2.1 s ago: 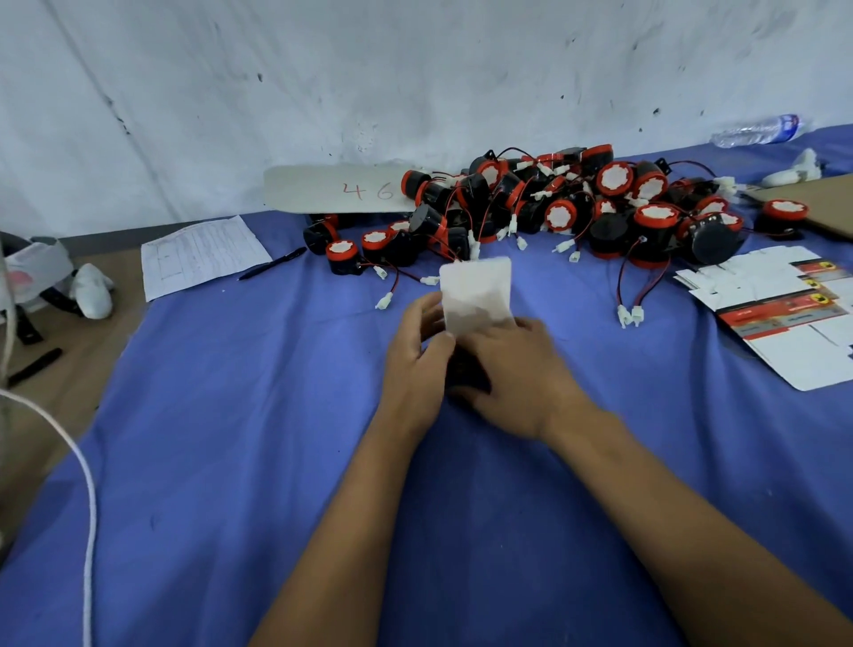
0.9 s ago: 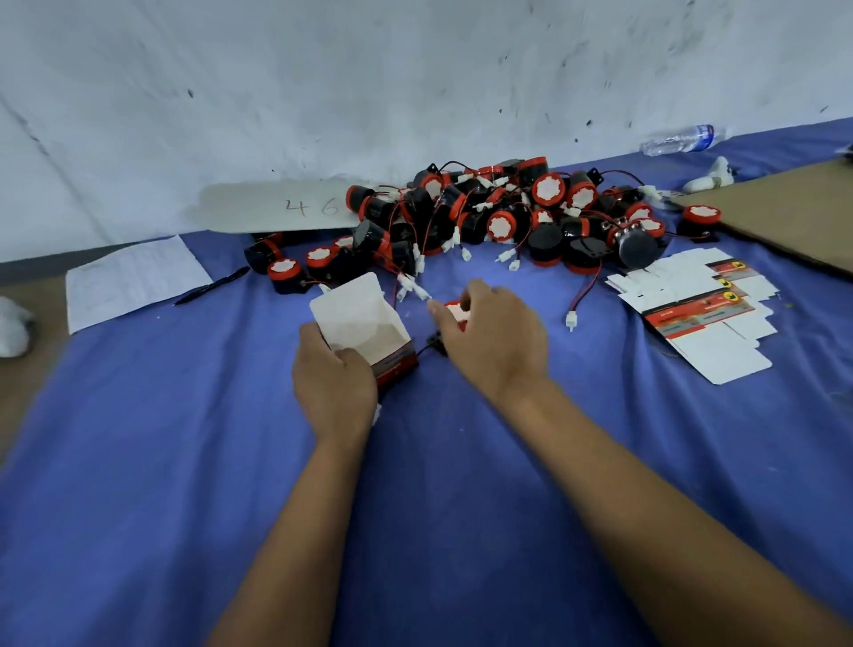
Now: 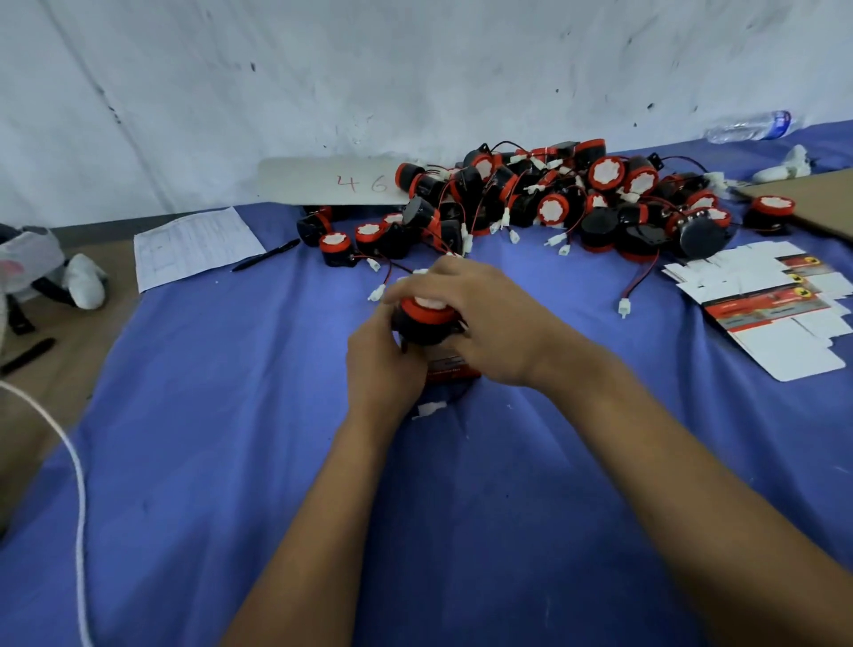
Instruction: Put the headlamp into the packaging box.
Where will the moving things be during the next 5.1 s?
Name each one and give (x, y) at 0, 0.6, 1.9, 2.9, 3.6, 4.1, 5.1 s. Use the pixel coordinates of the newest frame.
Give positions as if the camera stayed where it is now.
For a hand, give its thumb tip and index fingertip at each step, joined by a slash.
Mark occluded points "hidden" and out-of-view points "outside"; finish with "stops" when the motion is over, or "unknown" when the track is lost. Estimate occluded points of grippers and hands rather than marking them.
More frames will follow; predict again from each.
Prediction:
red and white packaging box: (446, 360) (438, 352) (444, 350) (469, 344) (444, 334) (444, 340) (456, 346)
black and red headlamp: (426, 317) (444, 324) hidden (461, 336) hidden hidden hidden
left hand: (411, 337)/(420, 313) (422, 350)/(441, 326) (441, 347)/(449, 322) (441, 330)/(448, 318) (441, 341)/(429, 346) (442, 333)/(439, 337) (452, 348)/(454, 322)
right hand: (452, 336)/(391, 293) (434, 343)/(434, 301) (439, 315)/(455, 310) (498, 286)/(489, 284) (454, 304)/(449, 315) (455, 308)/(442, 309) (438, 324)/(438, 332)

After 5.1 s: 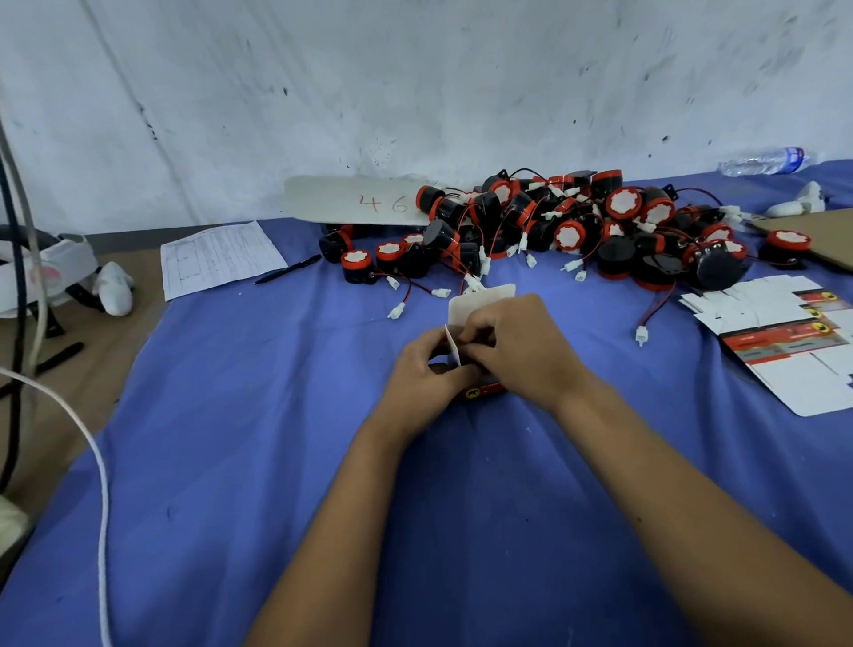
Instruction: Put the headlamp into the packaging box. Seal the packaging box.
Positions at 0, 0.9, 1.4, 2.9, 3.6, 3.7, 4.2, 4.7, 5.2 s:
left hand: (473, 369)/(476, 344) (475, 391)/(478, 346) (458, 328)/(469, 357) (473, 383)/(462, 356) (474, 409)/(469, 357) (469, 410)/(466, 344) (469, 407)/(461, 334) (455, 367)/(456, 352) (459, 378)/(455, 361)
right hand: (461, 345)/(460, 353) (470, 371)/(469, 388) (483, 328)/(488, 347) (477, 383)/(473, 361) (474, 388)/(472, 361) (478, 372)/(471, 352) (477, 379)/(463, 354) (484, 369)/(477, 355) (498, 378)/(484, 364)

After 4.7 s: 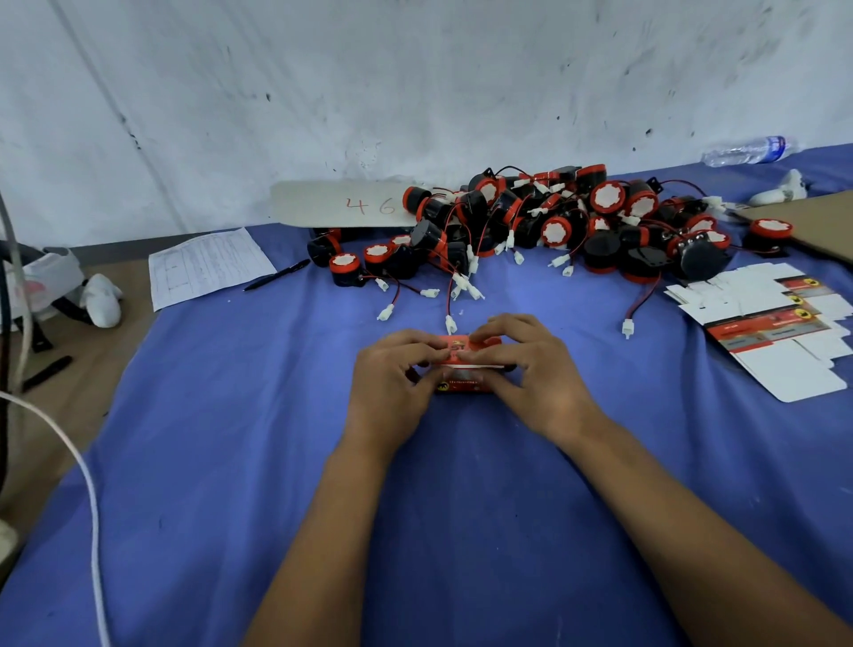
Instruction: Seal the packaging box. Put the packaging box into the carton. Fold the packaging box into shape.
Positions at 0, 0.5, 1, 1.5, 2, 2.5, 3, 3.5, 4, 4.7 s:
red and white packaging box: (464, 364) (463, 363) outside hidden hidden hidden hidden hidden hidden hidden
red and white packaging box: (765, 328) (765, 328) (765, 328) (765, 328) (765, 328) (728, 321) (588, 326) (456, 347) (461, 352) (450, 391)
left hand: (443, 366)/(443, 351) (448, 377)/(443, 360) outside outside (740, 343)/(742, 335) (671, 313)/(654, 315) (642, 286)/(583, 304) (476, 342)/(431, 304) (394, 300)/(431, 295) (423, 375)/(434, 358)
right hand: (471, 367)/(464, 354) (486, 375)/(472, 362) outside unknown

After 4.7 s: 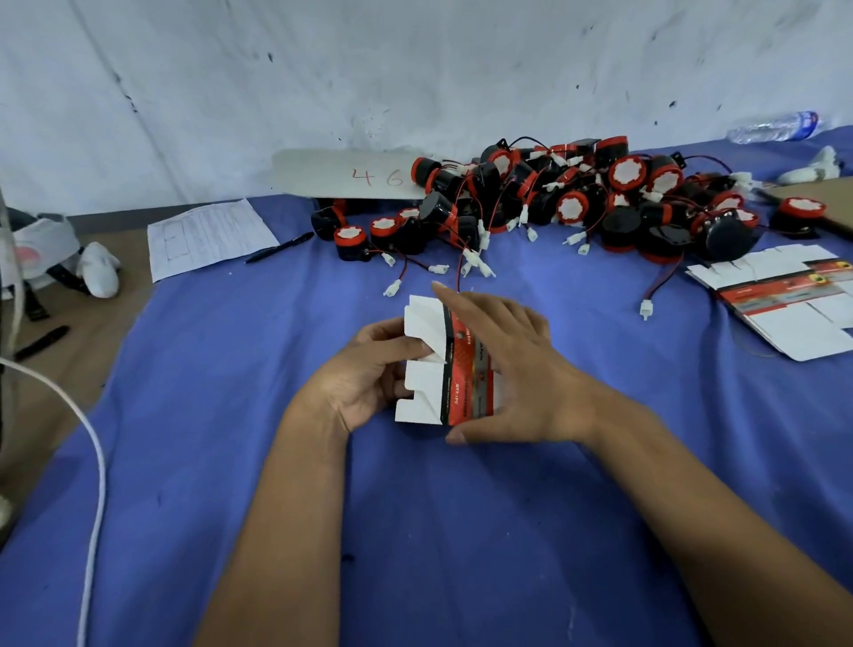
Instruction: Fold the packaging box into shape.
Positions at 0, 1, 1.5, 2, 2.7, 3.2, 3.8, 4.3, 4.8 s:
red and white packaging box: (460, 370) (469, 328) (483, 320) (480, 315) (496, 316) (484, 315) (488, 306) (500, 312) (486, 316)
left hand: (432, 353)/(444, 335) (461, 280)/(460, 262) (468, 296)/(478, 276) (464, 302)/(472, 269) (461, 299)/(461, 239) (444, 306)/(439, 265) (451, 262)/(473, 236) (472, 273)/(491, 247) (437, 269)/(479, 260)
right hand: (446, 437)/(443, 287) (495, 303)/(475, 267) (498, 295)/(475, 274) (498, 315)/(485, 259) (510, 300)/(485, 268) (490, 309)/(480, 279) (479, 332)/(483, 289) (494, 327)/(501, 289) (493, 336)/(487, 299)

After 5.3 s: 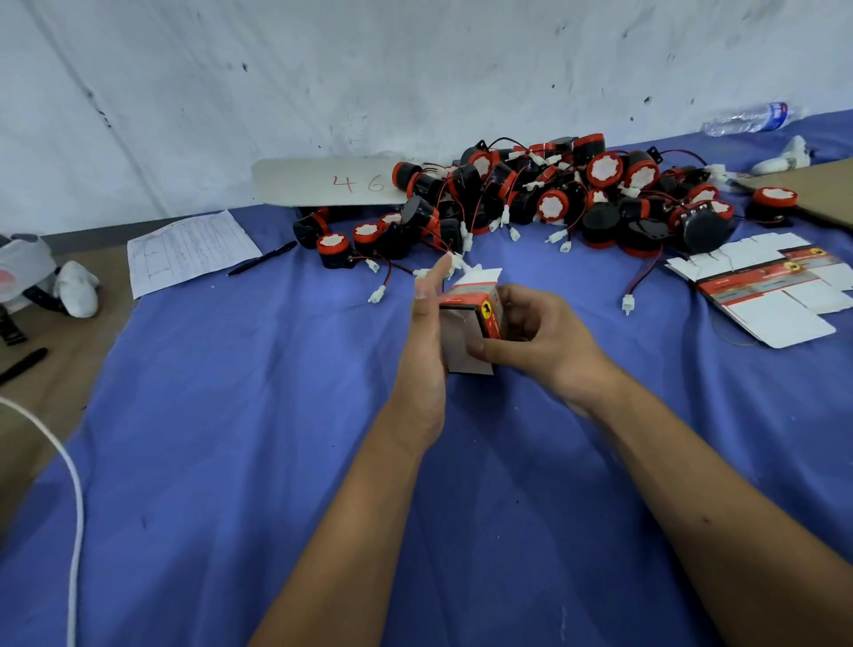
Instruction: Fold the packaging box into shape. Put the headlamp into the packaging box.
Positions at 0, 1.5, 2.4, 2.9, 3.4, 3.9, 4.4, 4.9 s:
red and white packaging box: (471, 323) (460, 317) (415, 339) (430, 363) (419, 351) (434, 350) stops
black and red headlamp: (642, 236) (590, 275) (479, 336) (404, 307) (419, 333) (428, 344) stops
left hand: (426, 264)/(454, 255) (428, 340)/(435, 311) (375, 354)/(387, 339) (397, 335)/(404, 322) (398, 333)/(414, 336) (420, 332)/(418, 328) (423, 325)/(422, 327) (417, 356)/(441, 326)
right hand: (472, 347)/(470, 309) (524, 333)/(510, 329) (462, 335)/(480, 330) (401, 327)/(408, 272) (434, 339)/(443, 331) (469, 273)/(469, 316) (446, 280)/(455, 294) (421, 342)/(443, 313)

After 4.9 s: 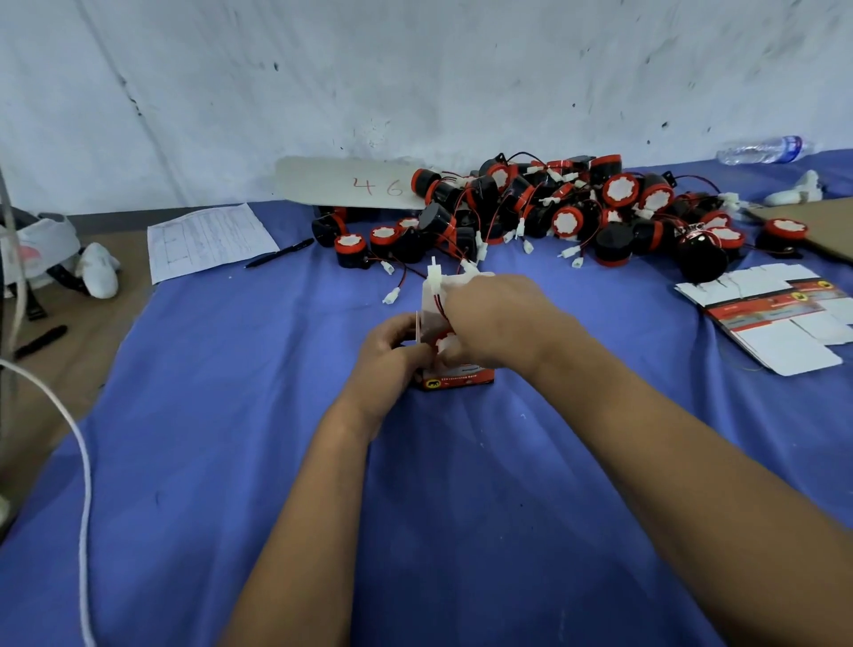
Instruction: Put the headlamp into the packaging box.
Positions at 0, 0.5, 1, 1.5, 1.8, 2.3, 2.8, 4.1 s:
red and white packaging box: (450, 360) (453, 364) (450, 360) (448, 358) (450, 358) (447, 357) (451, 370) (469, 364)
left hand: (431, 359)/(456, 331) (428, 326)/(439, 340) (440, 324)/(442, 335) (444, 326)/(443, 331) (445, 331)/(443, 332) (441, 337)/(440, 336) (435, 343)/(438, 351) (456, 337)/(460, 339)
right hand: (435, 346)/(458, 319) (456, 321)/(462, 317) (472, 306)/(465, 312) (469, 316)/(464, 327) (469, 336)/(457, 334) (453, 332)/(441, 344) (425, 284)/(448, 307) (450, 317)/(449, 324)

